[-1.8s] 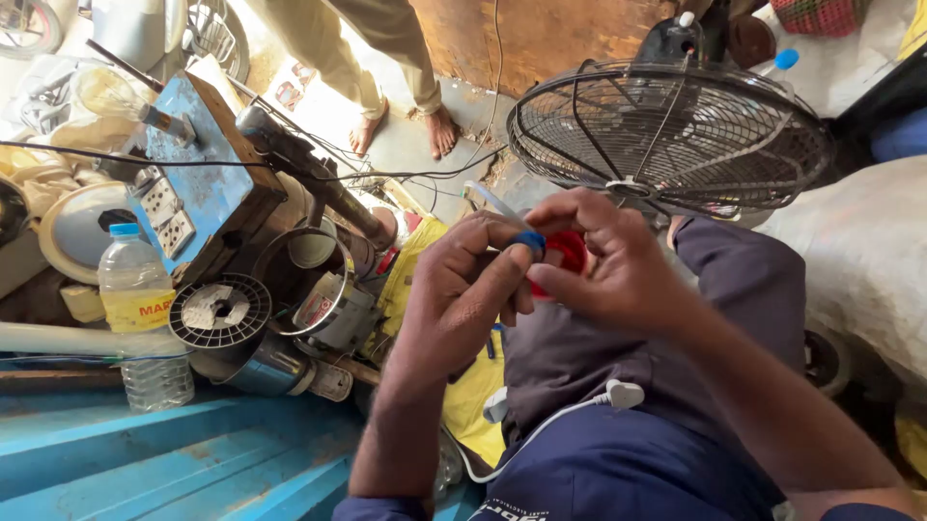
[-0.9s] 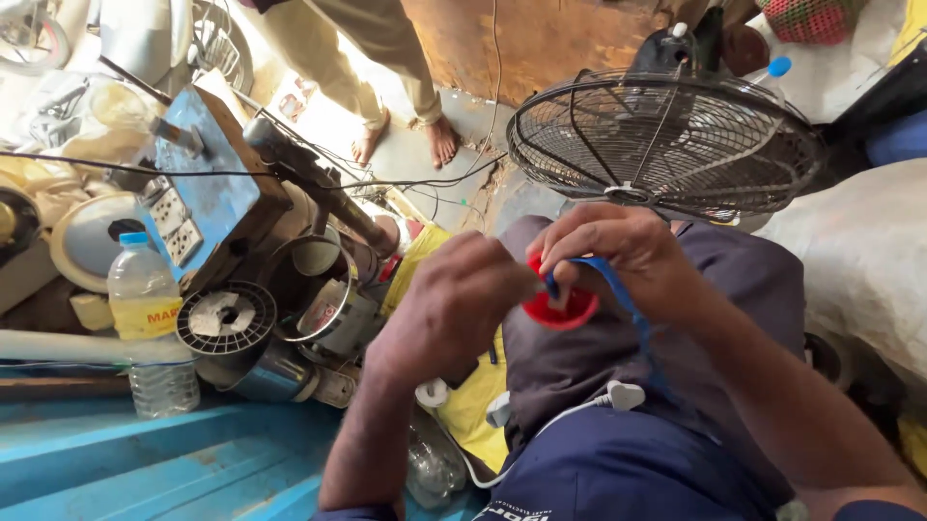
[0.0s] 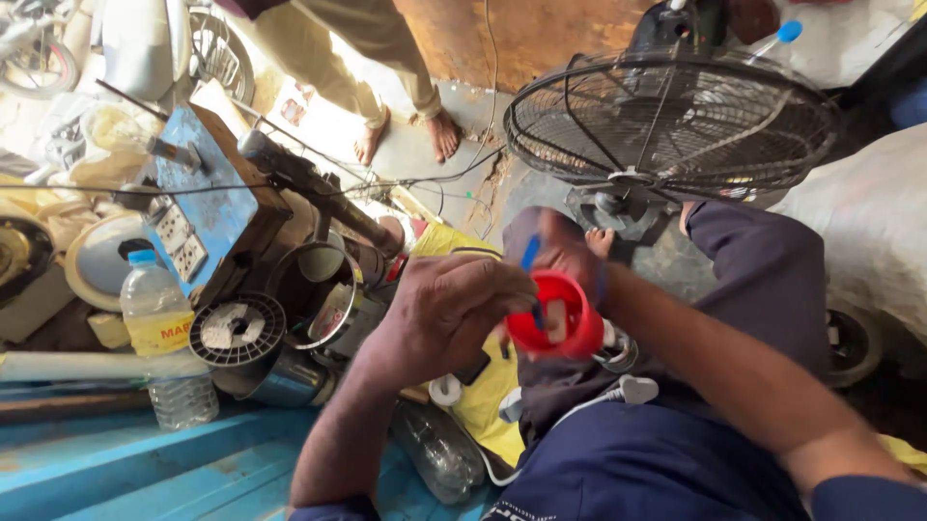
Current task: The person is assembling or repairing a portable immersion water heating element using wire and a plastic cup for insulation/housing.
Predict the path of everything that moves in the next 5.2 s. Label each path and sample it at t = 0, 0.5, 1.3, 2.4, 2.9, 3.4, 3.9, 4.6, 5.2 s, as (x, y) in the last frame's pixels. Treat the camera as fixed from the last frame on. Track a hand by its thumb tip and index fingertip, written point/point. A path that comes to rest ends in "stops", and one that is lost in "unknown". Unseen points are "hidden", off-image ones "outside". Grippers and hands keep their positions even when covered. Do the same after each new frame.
immersion heater with red plastic cup and grey cord: (555, 317) (561, 279) (553, 272) (598, 336) (587, 332) (585, 299) (586, 273) (597, 274) (593, 248)
strip of blue tape: (532, 258) (550, 272) (535, 292) (593, 264) (585, 276) (580, 255) (576, 237) stops
left hand: (519, 306)/(521, 291) (534, 258)/(533, 247) (543, 233)/(554, 206) (555, 340)/(582, 330) (558, 348)/(571, 313) (589, 278)/(593, 226) (652, 147)/(623, 107) (553, 218)/(579, 198) (563, 269)/(542, 278)
right hand: (551, 217)/(500, 297) (571, 301)/(590, 252) (535, 307)/(528, 289) (668, 263)/(625, 259) (591, 92)/(573, 74) (572, 288)/(567, 264) (593, 242)/(582, 226) (606, 240)/(583, 233) (601, 190)/(593, 188)

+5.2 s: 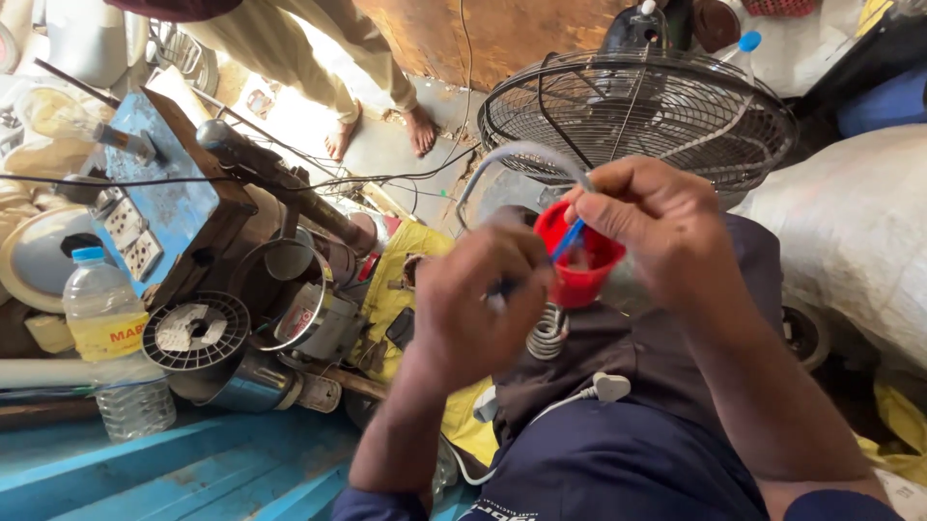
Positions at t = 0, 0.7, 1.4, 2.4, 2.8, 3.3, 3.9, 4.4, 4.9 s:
immersion heater with red plastic cup and grey cord: (577, 256) (571, 254) (559, 290) (552, 264) (513, 252) (514, 230) (516, 239) (537, 209) (538, 266)
strip of blue tape: (565, 242) (574, 258) (513, 275) (514, 267) (431, 252) (488, 181) (486, 196) (524, 207) (579, 251)
left hand: (549, 278)/(529, 288) (580, 314)/(560, 326) (489, 266)/(465, 270) (505, 282)/(466, 320) (463, 221)/(412, 248) (497, 141)/(449, 161) (522, 169)/(468, 187) (536, 245)/(489, 274) (684, 358)/(697, 313)
right hand: (584, 199)/(576, 197) (581, 214)/(570, 185) (599, 275)/(576, 250) (547, 239)/(571, 219) (611, 237)/(545, 194) (559, 163)/(591, 180) (557, 240)/(553, 190) (557, 163)/(557, 155) (549, 232)/(547, 211)

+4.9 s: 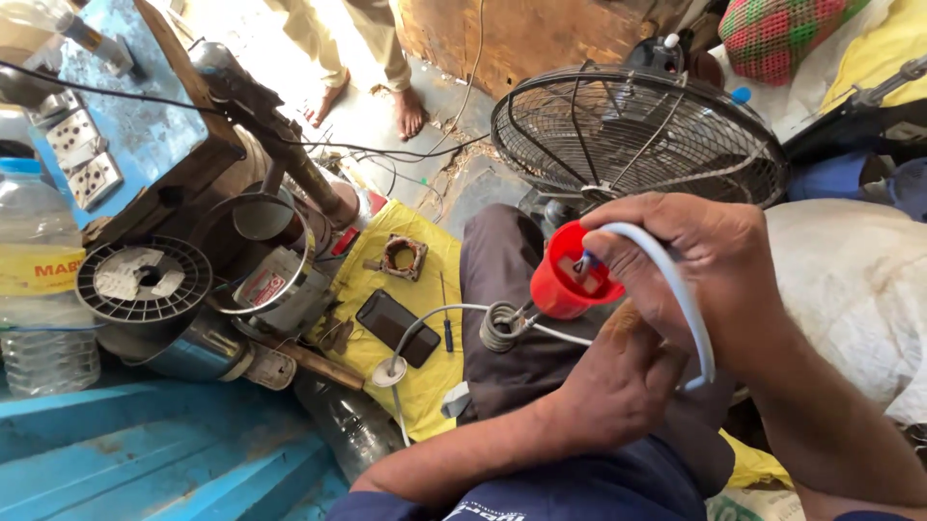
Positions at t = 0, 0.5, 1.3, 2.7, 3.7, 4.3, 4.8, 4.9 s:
immersion heater with red plastic cup and grey cord: (575, 272) (586, 263) (623, 297) (593, 293) (699, 337) (620, 226) (618, 232) (619, 253)
strip of blue tape: (588, 263) (652, 340) (626, 296) (615, 285) (643, 250) (585, 215) (621, 215) (521, 328)
left hand: (677, 378)/(698, 337) (627, 492)/(670, 442) (547, 246)/(534, 230) (549, 273)/(537, 246) (669, 324)/(669, 305) (658, 220)/(653, 177) (615, 267)/(627, 252) (640, 304)/(648, 278)
right hand: (593, 240)/(594, 219) (611, 247)/(610, 206) (626, 298)/(630, 277) (644, 308)/(632, 299) (566, 145)/(587, 88) (618, 218)/(627, 160) (629, 164)/(614, 168) (603, 185)/(594, 189)

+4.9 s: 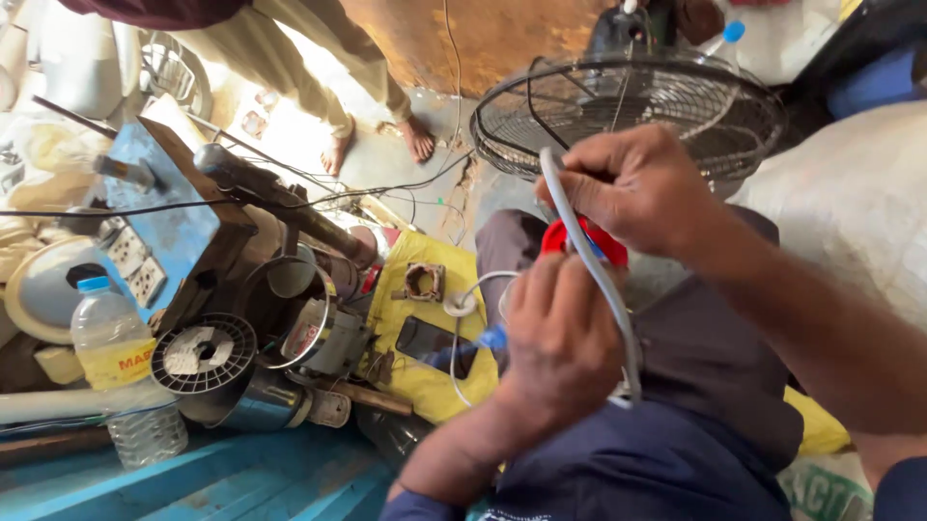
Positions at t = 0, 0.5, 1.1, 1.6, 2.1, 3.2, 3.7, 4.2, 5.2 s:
immersion heater with red plastic cup and grey cord: (584, 246) (566, 259) (524, 273) (545, 265) (565, 304) (545, 218) (540, 234) (536, 243) (549, 254)
strip of blue tape: (495, 339) (495, 414) (573, 357) (549, 252) (540, 209) (518, 182) (504, 199) (531, 239) (551, 257)
left hand: (608, 294)/(608, 267) (671, 377)/(631, 304) (538, 213)/(536, 194) (468, 200)/(487, 183) (599, 314)/(583, 280) (528, 204)/(526, 177) (526, 208)/(511, 193) (550, 264)/(541, 261) (539, 280)/(523, 239)
right hand: (548, 186)/(547, 190) (547, 182)/(546, 186) (520, 238)/(520, 201) (566, 268)/(580, 262) (527, 236)/(539, 179) (571, 186)/(559, 172) (543, 202)/(538, 186) (524, 195)/(530, 193) (550, 212)/(553, 208)

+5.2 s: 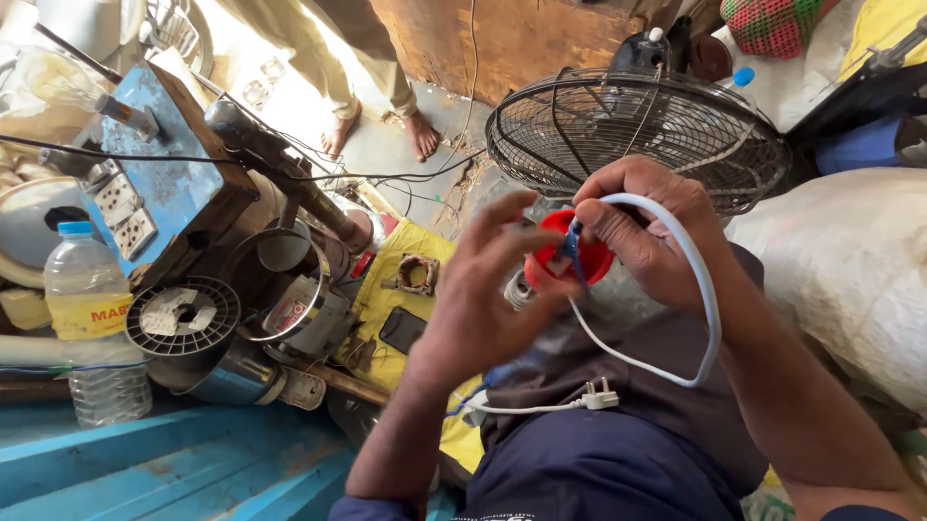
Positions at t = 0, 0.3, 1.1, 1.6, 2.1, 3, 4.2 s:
immersion heater with red plastic cup and grey cord: (572, 250) (576, 247) (569, 246) (563, 264) (574, 264) (584, 281) (602, 264)
strip of blue tape: (574, 253) (592, 249) (598, 296) (600, 280) (630, 282) (759, 255) (694, 377)
left hand: (561, 275)/(551, 231) (610, 308)/(591, 264) (572, 268)/(567, 251) (497, 233)/(498, 232) (535, 248)/(537, 227) (597, 275)/(574, 251) (597, 248)/(603, 218)
right hand: (580, 208)/(582, 205) (600, 214)/(589, 202) (598, 262)/(587, 215) (611, 277)/(604, 237) (634, 262)/(618, 220) (690, 265)/(635, 272) (687, 341)/(670, 295)

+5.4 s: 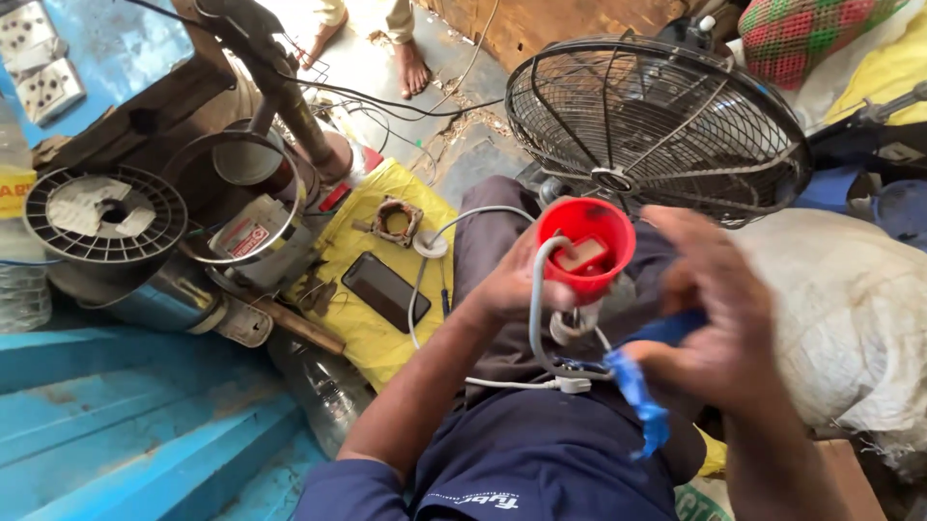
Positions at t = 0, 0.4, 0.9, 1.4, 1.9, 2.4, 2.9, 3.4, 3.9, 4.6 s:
immersion heater with red plastic cup and grey cord: (582, 250) (636, 267) (709, 234) (674, 277) (727, 326) (799, 337) (776, 321) (723, 351) (731, 378) (700, 341)
strip of blue tape: (642, 376) (582, 330) (648, 278) (621, 322) (673, 276) (767, 260) (739, 254) (648, 395) (731, 403) (870, 336)
left hand: (579, 311)/(606, 222) (585, 243)/(628, 251) (578, 233)/(598, 203) (607, 244)/(623, 224) (625, 303)/(656, 301) (686, 348)/(683, 347) (679, 351)/(677, 343) (676, 346)/(677, 330) (683, 386)/(692, 367) (642, 323)/(649, 329)
right hand: (619, 350)/(664, 220) (576, 310)/(599, 259) (661, 243)/(736, 199) (660, 312)/(707, 243) (692, 289)/(778, 279) (777, 276)/(854, 313) (750, 282)/(828, 295) (665, 366)/(734, 327) (736, 378)/(724, 354) (910, 354)/(819, 325)

